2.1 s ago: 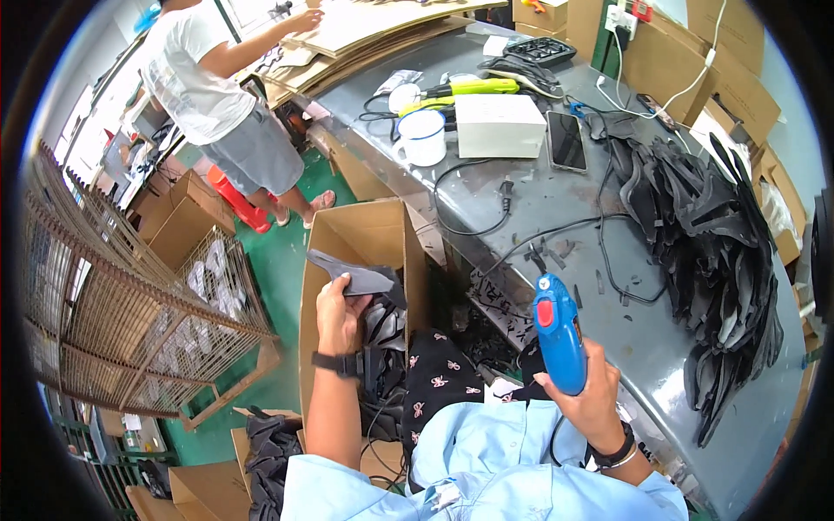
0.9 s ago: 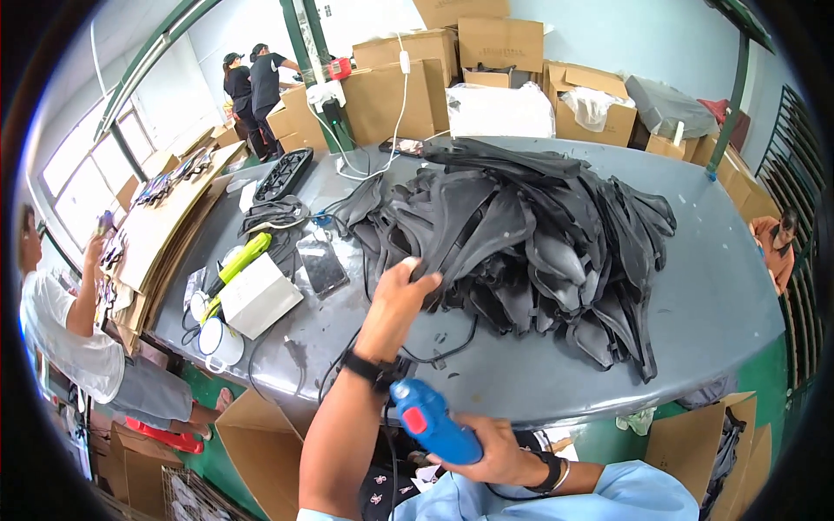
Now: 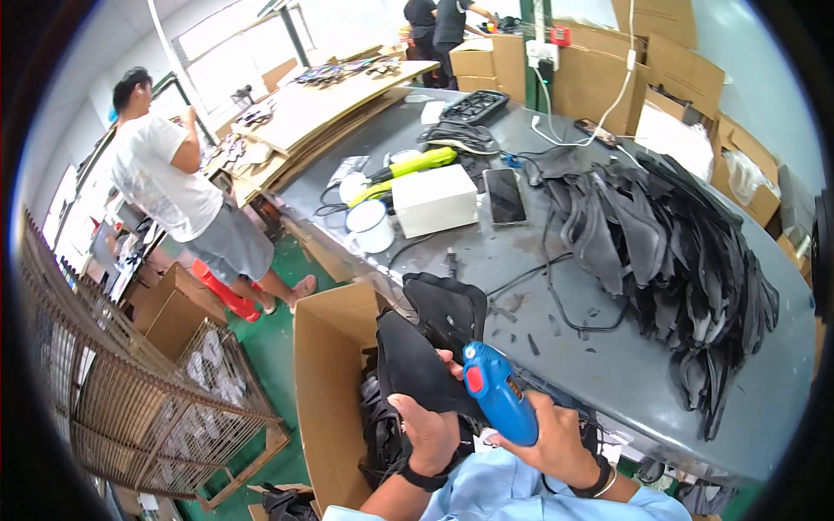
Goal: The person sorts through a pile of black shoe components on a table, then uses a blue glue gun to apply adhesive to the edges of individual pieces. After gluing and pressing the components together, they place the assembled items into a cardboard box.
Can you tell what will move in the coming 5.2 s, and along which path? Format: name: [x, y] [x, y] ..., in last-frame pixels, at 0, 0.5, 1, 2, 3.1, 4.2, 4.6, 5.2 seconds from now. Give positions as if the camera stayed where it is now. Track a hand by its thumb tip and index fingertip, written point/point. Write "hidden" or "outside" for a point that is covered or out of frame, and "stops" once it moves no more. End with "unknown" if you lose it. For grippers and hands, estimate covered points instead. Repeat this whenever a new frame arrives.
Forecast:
blue glue gun: [499, 393] [469, 413] [514, 330] [482, 401] [473, 415] [474, 418] [466, 430] [467, 433]
black shoe component: [427, 349] [423, 340] [471, 410] [358, 405] [322, 399] [321, 396] [341, 359] [390, 392]
left hand: [383, 398]/[441, 353] [413, 426]/[446, 364] [464, 413]/[443, 388] [350, 399]/[375, 346] [355, 382]/[365, 352] [401, 382]/[399, 359] [414, 396]/[423, 369] [469, 413]/[468, 387]
right hand: [492, 440]/[527, 394] [465, 463]/[496, 413] [499, 402]/[524, 353] [473, 448]/[506, 401] [493, 452]/[501, 411] [487, 460]/[502, 416] [487, 463]/[494, 425] [475, 486]/[493, 427]

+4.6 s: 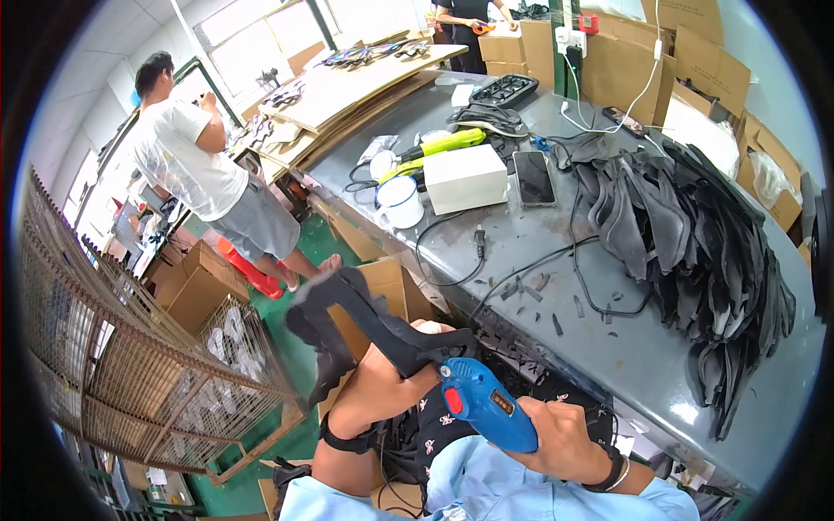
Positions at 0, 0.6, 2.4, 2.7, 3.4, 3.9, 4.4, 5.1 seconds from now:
blue glue gun: [487, 405] [489, 406] [491, 409] [486, 413] [487, 401] [478, 401] [475, 400] [499, 360]
black shoe component: [369, 326] [414, 363] [303, 376] [318, 378] [372, 366] [382, 389] [381, 389] [452, 428]
left hand: [438, 367]/[450, 339] [491, 388]/[492, 362] [419, 381]/[432, 362] [436, 386]/[454, 362] [359, 344]/[343, 314] [385, 371]/[361, 337] [406, 363]/[393, 336] [477, 439]/[501, 387]
right hand: [505, 442]/[516, 401] [492, 463]/[516, 401] [518, 445]/[522, 406] [512, 449]/[514, 409] [496, 444]/[514, 401] [479, 456]/[503, 404] [496, 438]/[503, 401] [489, 426]/[514, 368]

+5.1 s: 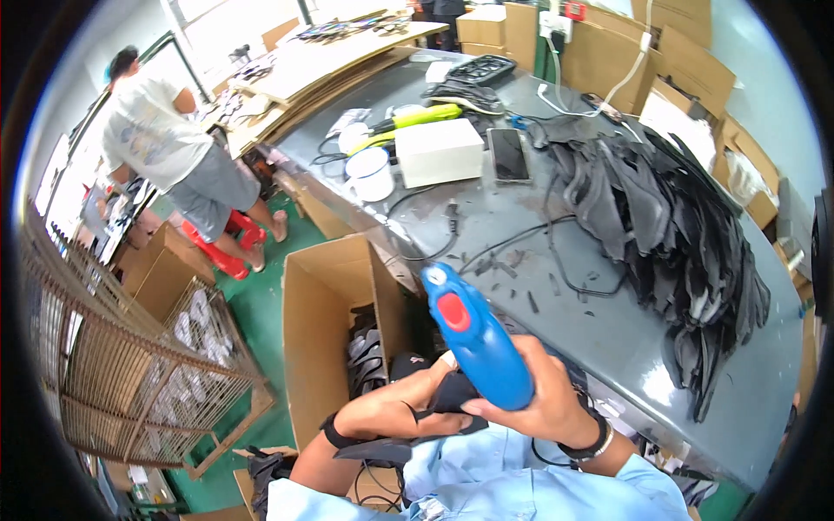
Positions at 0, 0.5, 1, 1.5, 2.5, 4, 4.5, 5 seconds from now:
blue glue gun: [477, 337] [515, 313] [476, 365] [473, 368] [509, 338] [606, 287] [562, 311] [479, 362]
black shoe component: [430, 410] [406, 339] [341, 333] [333, 337] [321, 310] hidden hidden hidden
black shoe component: hidden hidden hidden hidden hidden [537, 287] [498, 369] [422, 289]
left hand: [457, 422]/[479, 366] [401, 358]/[408, 329] [343, 361]/[344, 327] [347, 365]/[349, 332] [320, 311]/[321, 307] [541, 333]/[550, 337] [477, 334]/[477, 314] [408, 334]/[394, 299]
right hand: [469, 407]/[494, 346] [485, 377]/[525, 321] [471, 415]/[504, 365] [479, 408]/[499, 367] [496, 385]/[527, 343] [573, 326]/[603, 305] [545, 365]/[572, 319] [474, 410]/[507, 363]

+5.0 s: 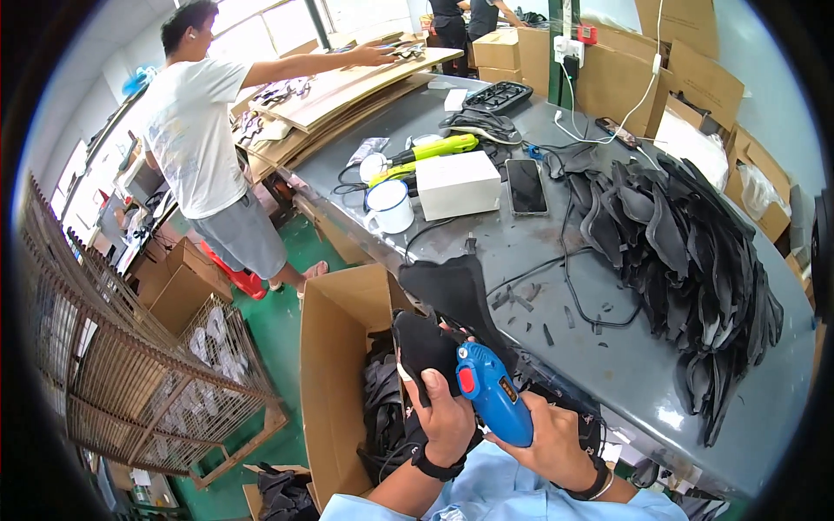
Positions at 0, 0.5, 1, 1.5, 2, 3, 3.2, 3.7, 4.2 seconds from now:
blue glue gun: [494, 395] [498, 396] [582, 300] [514, 361] [485, 402] [492, 407] [488, 409] [491, 408] [481, 419]
black shoe component: [440, 326] [468, 323] [518, 391] [397, 391] [370, 404] [349, 385] [349, 393] [337, 383] [375, 350]
left hand: [426, 369]/[414, 334] [442, 387]/[431, 352] [484, 431]/[479, 414] [408, 382]/[434, 336] [375, 394]/[389, 335] [391, 370]/[380, 338] [398, 370]/[377, 340] [427, 368]/[422, 338] [444, 376]/[455, 352]
right hand: [488, 440]/[521, 396] [490, 444]/[524, 396] [541, 367]/[568, 321] [493, 424]/[532, 368] [477, 455]/[513, 404] [501, 444]/[518, 404] [488, 451]/[516, 409] [500, 448]/[518, 406] [487, 461]/[508, 417]

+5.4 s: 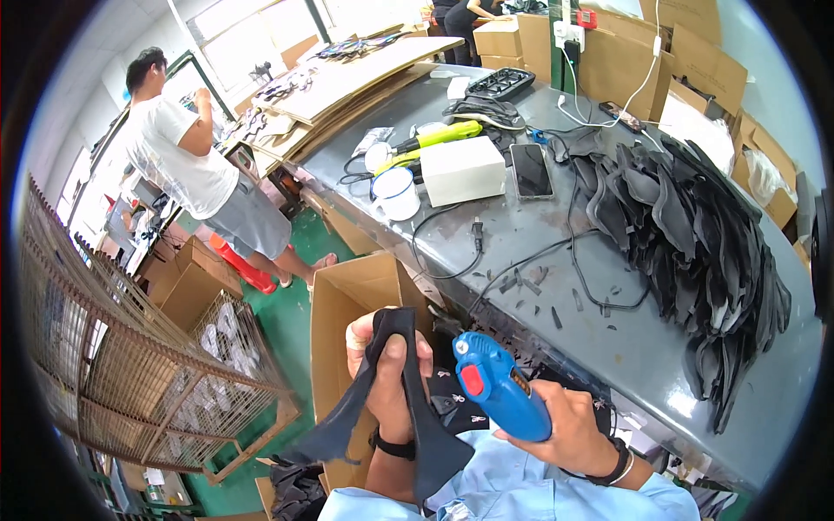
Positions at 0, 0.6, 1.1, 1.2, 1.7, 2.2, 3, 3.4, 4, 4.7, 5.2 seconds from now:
blue glue gun: [500, 386] [500, 390] [498, 402] [495, 404] [483, 420] [497, 394] [489, 395] [487, 403] [519, 338] [516, 375] [512, 382]
black shoe component: [388, 397] [381, 406] [317, 383] [311, 383] [333, 383] [387, 356] [396, 390] [400, 380] [469, 426] [390, 346] [369, 331]
left hand: [392, 333]/[385, 314] [433, 357]/[424, 327] [423, 374]/[433, 350] [426, 377]/[436, 352] [447, 395]/[467, 366] [381, 334]/[363, 299] [413, 363]/[400, 334] [439, 365]/[440, 338] [506, 424]/[518, 375] [381, 373]/[392, 342] [380, 358]/[387, 335]
right hand: [496, 442]/[526, 390] [502, 439]/[530, 390] [516, 439]/[529, 399] [518, 439]/[527, 401] [510, 454]/[513, 415] [514, 431]/[524, 390] [495, 438]/[517, 397] [505, 441]/[516, 398] [511, 403]/[534, 347] [509, 415]/[540, 376] [512, 425]/[537, 383]

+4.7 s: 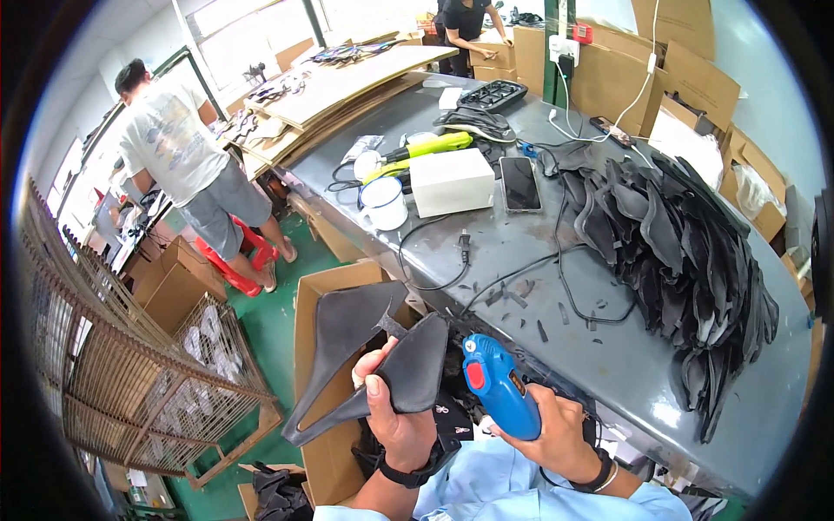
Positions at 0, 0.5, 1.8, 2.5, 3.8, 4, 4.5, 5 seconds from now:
blue glue gun: [500, 387] [497, 394] [536, 375] [571, 380] [595, 340] [588, 336] [499, 397] [482, 409]
black shoe component: [375, 357] [355, 342] [381, 361] hidden hidden hidden hidden hidden
black shoe component: hidden hidden hidden [648, 226] [522, 428] [515, 424] [432, 356] [430, 339]
left hand: [366, 384]/[377, 353] [366, 369]/[373, 346] [365, 364]/[369, 363] [649, 223]/[635, 226] [493, 376]/[496, 372] [483, 375]/[488, 374] [407, 365]/[411, 347] [424, 369]/[419, 338]
right hand: [494, 426]/[525, 388] [497, 436]/[521, 395] [522, 417]/[553, 380] [554, 412]/[587, 382] [571, 399]/[592, 358] [564, 393]/[586, 355] [495, 439]/[528, 397] [485, 448]/[509, 409]

